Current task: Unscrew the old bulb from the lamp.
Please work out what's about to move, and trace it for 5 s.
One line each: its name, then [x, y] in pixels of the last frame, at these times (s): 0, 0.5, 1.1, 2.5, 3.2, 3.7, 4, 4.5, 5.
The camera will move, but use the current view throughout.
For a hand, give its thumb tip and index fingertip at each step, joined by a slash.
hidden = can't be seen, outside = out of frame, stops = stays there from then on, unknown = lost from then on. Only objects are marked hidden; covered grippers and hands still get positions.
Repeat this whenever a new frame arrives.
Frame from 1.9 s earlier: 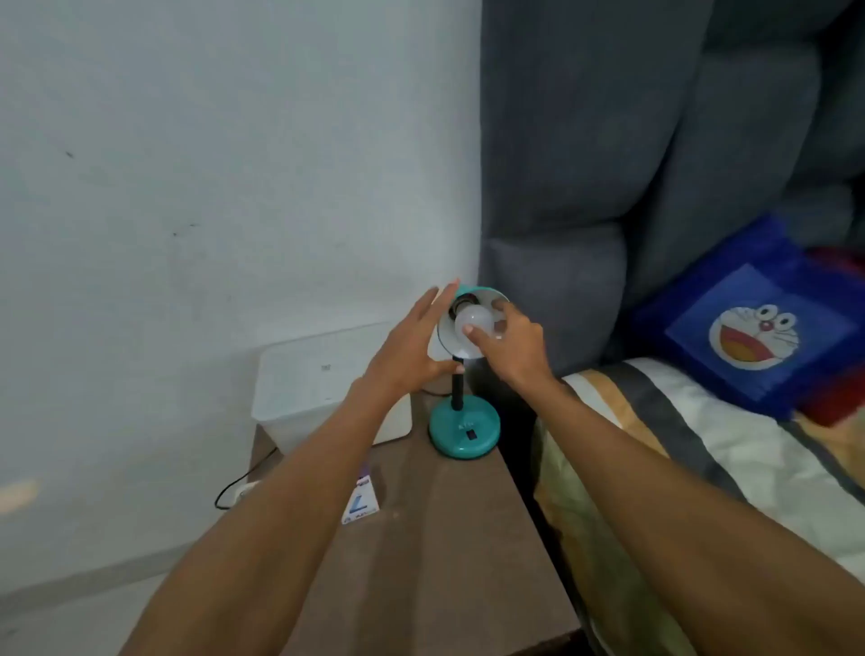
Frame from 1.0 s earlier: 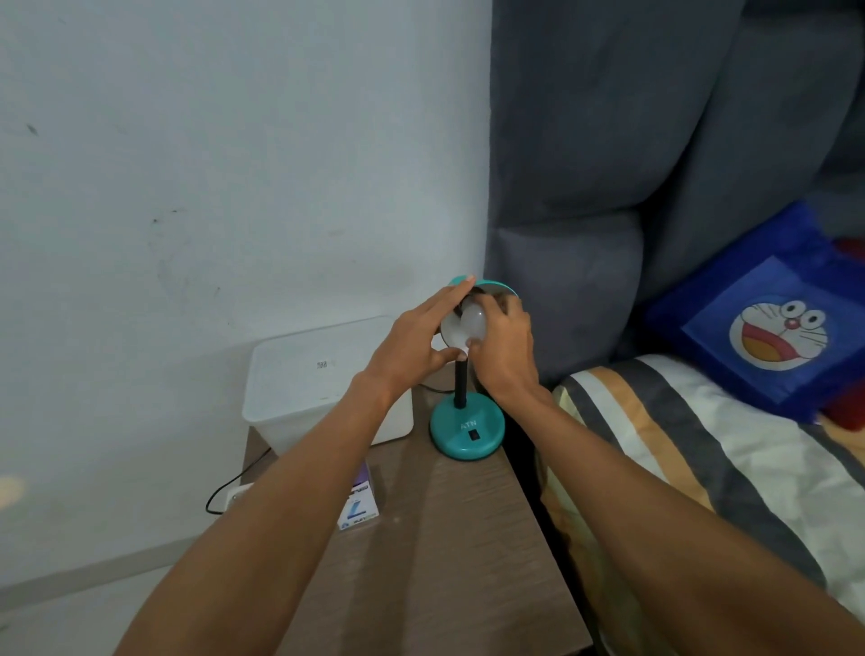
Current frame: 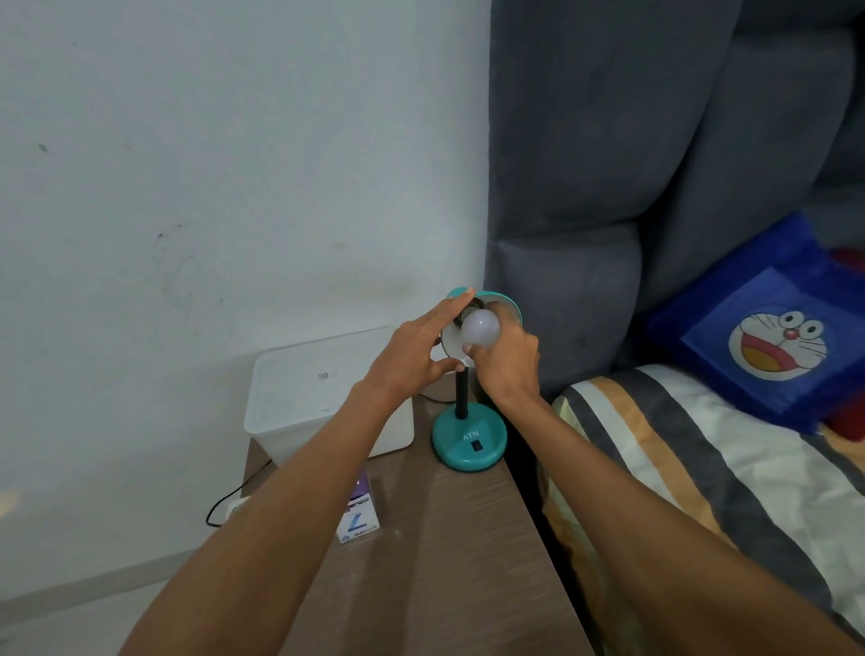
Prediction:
small white light bulb: [478, 326] [479, 327] [479, 325] [477, 325] [486, 326] [487, 326] [484, 326] [488, 334] [458, 394]
left hand: [468, 367]/[467, 291] [467, 367]/[468, 291] [465, 367]/[466, 291] [462, 366]/[465, 291] [467, 369]/[472, 293] [466, 370]/[471, 292] [464, 369]/[469, 293] [465, 367]/[468, 289] [420, 408]/[391, 347]
right hand: [469, 343]/[486, 308] [468, 346]/[483, 305] [462, 343]/[489, 307] [460, 342]/[479, 305] [464, 340]/[483, 308] [480, 348]/[485, 308] [465, 339]/[485, 308] [475, 357]/[483, 317] [445, 397]/[466, 350]

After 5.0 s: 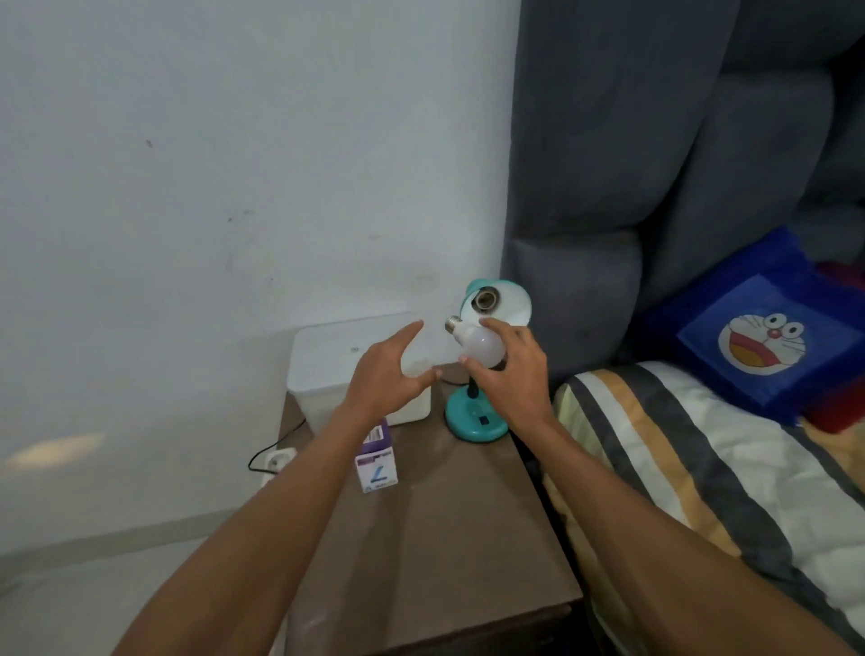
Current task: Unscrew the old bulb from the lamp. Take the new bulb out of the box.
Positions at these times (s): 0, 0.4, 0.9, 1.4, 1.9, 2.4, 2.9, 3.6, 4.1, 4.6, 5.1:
small white light bulb: [478, 342] [442, 418] [441, 444] hidden hidden hidden [454, 437] stops
large white light bulb: hidden hidden hidden hidden hidden [377, 436] [377, 436] [365, 432] [401, 415] [422, 440] [415, 432]
left hand: [442, 370]/[419, 320] [383, 457]/[350, 409] [384, 469]/[355, 423] [384, 467]/[354, 418] [384, 468]/[356, 417] [385, 468]/[350, 409] [385, 470]/[356, 413] [384, 467]/[355, 411] [386, 472]/[349, 409] [384, 470]/[352, 413] [387, 470]/[356, 414]
right hand: [465, 359]/[484, 323] [442, 436]/[455, 401] [437, 458]/[455, 428] [377, 441]/[370, 430] [371, 448]/[368, 429] [375, 411]/[372, 408] [374, 413]/[383, 407] [359, 432]/[365, 421] [412, 377]/[398, 376] [379, 412]/[384, 405] [375, 403]/[377, 396]

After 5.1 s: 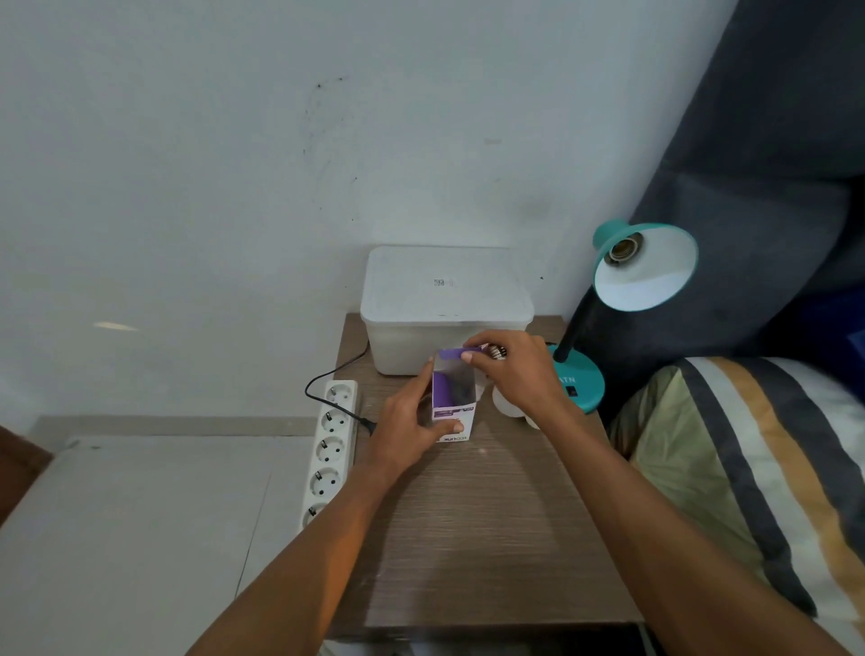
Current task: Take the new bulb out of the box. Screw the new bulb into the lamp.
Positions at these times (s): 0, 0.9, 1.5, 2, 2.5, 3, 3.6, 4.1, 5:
large white light bulb: [507, 395] [503, 430] [495, 433] [514, 410] [575, 378] [685, 288] [658, 270] [661, 268] [652, 267]
purple and white bulb carton: [454, 403] [453, 402] [454, 403] [451, 372] [492, 394] stops
left hand: [462, 429]/[434, 358] [461, 428]/[430, 359] [459, 424]/[450, 375] [451, 394]/[443, 348] [504, 387]/[472, 314] [653, 322]/[645, 211] [617, 308]/[644, 221] stops
right hand: [464, 352]/[466, 344] [462, 400]/[466, 382] [461, 396]/[478, 376] [508, 369]/[510, 360] [576, 375]/[573, 346] [661, 299]/[676, 264] [637, 289]/[673, 248] [652, 269]/[682, 253] [638, 270]/[673, 251]

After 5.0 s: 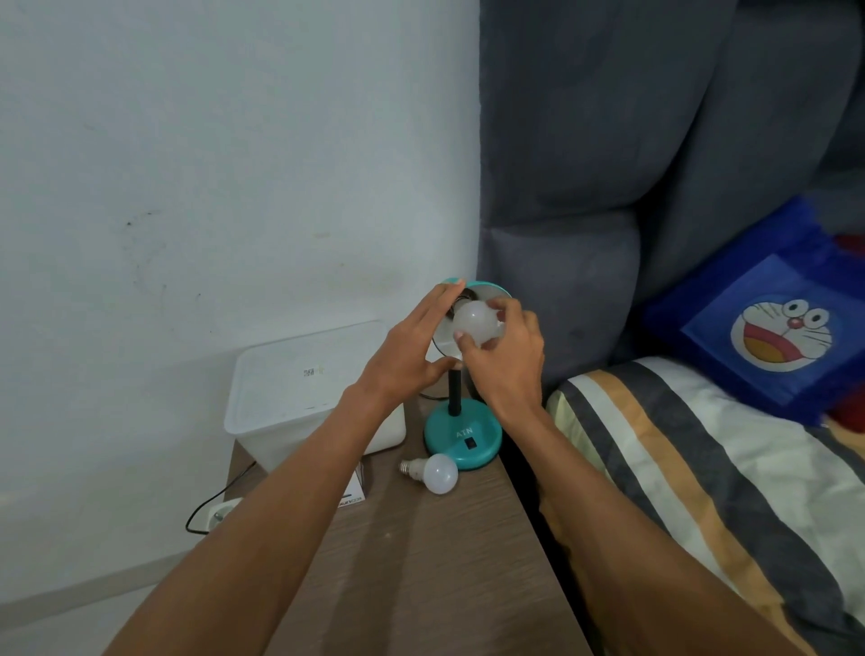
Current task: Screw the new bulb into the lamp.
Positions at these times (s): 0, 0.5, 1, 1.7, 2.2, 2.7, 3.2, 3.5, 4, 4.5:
right hand: [461, 328]/[488, 303] [458, 330]/[486, 304] [458, 326]/[483, 303] [477, 313]/[498, 318] [477, 313]/[497, 321] [472, 317]/[499, 315] [469, 313]/[496, 313] [481, 306]/[496, 316] [477, 306]/[502, 310] [471, 298]/[502, 286]

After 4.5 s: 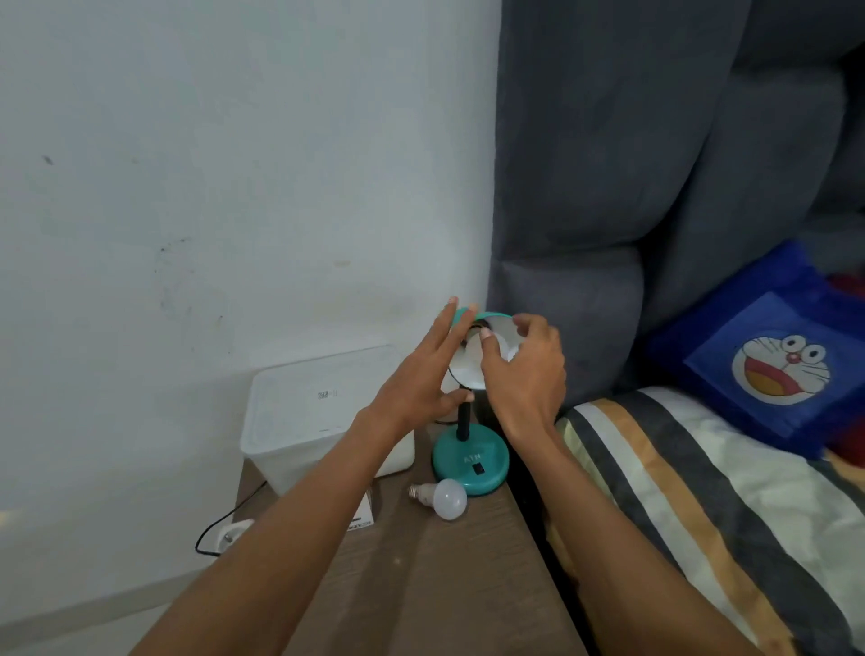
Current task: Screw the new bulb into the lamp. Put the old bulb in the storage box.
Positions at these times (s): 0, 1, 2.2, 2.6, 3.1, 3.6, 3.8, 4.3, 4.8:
small white light bulb: [442, 498] [442, 498] [442, 498] [442, 498] [435, 501] [431, 492] [408, 462] [337, 403] [342, 415]
white storage box lid: [323, 395] [323, 397] [373, 651] outside stops
left hand: [473, 393]/[469, 304] [306, 447]/[268, 402] outside outside [318, 518]/[270, 482] [308, 429]/[259, 410] [306, 430]/[266, 408] [306, 430]/[251, 406] [309, 430]/[250, 406]
right hand: [488, 328]/[517, 318] [338, 438]/[383, 384] outside/[468, 609] outside/[474, 627] [427, 544]/[441, 498] [426, 506]/[435, 472] [399, 481]/[411, 448] [333, 415]/[339, 382] [336, 414]/[344, 397]

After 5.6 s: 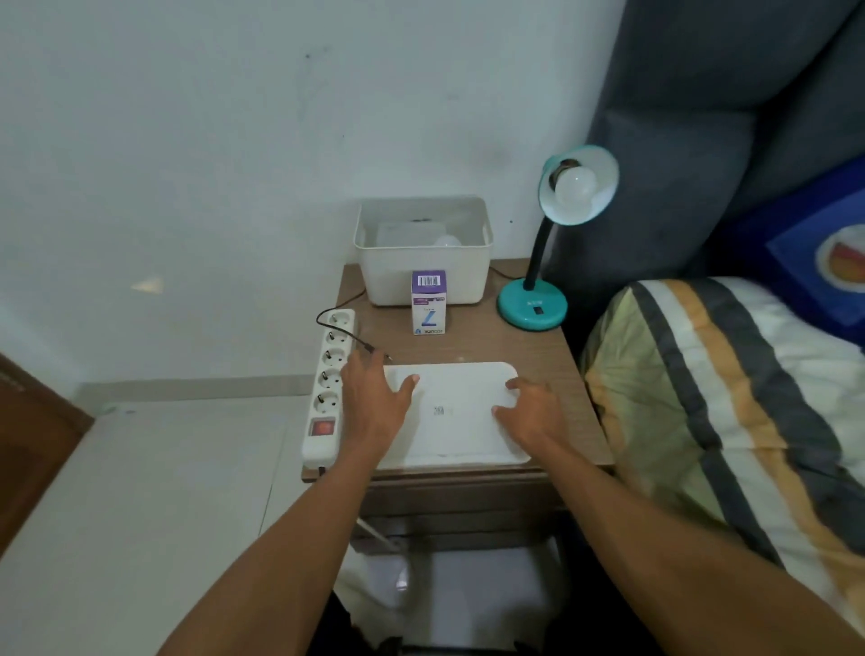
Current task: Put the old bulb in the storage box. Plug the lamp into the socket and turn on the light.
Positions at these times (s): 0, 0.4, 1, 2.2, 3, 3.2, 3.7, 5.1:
white storage box lid: [449, 413] [447, 417] [428, 253] [423, 222] stops
black lamp plug with cord: [378, 353] [378, 353] [378, 353] [378, 353] [378, 353] [370, 348] [344, 320] [334, 335]
left hand: [417, 378]/[386, 362] [429, 420]/[388, 403] [406, 264]/[356, 242] [399, 225]/[368, 214] [358, 361]/[322, 329] [359, 378]/[325, 340] [358, 377]/[330, 338] [360, 375]/[333, 335]
right hand: [496, 406]/[510, 382] [502, 411]/[515, 384] [481, 256]/[507, 232] [461, 217]/[483, 208] [363, 307]/[363, 303] [367, 349]/[367, 344] [337, 314]/[345, 311] [334, 336]/[338, 339]

